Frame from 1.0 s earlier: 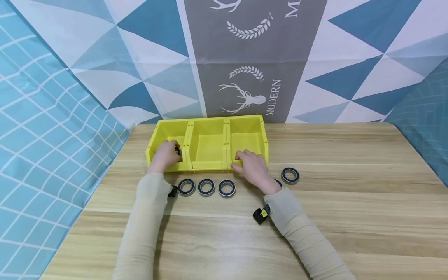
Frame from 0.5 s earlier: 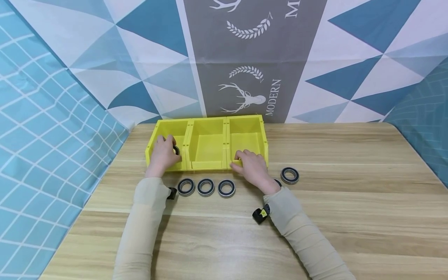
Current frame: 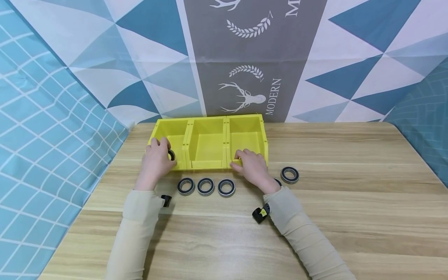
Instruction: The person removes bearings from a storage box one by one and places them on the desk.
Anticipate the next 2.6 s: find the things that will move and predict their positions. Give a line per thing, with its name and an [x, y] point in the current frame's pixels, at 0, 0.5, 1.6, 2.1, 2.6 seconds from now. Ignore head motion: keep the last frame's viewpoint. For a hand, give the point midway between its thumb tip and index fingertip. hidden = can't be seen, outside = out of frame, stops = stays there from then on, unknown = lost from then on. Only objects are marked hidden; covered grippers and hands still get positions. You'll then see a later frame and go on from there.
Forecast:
black and silver ring bearing: [169, 156] [172, 168] [172, 184] hidden hidden
left hand: [165, 155] [168, 172] [168, 189] stops

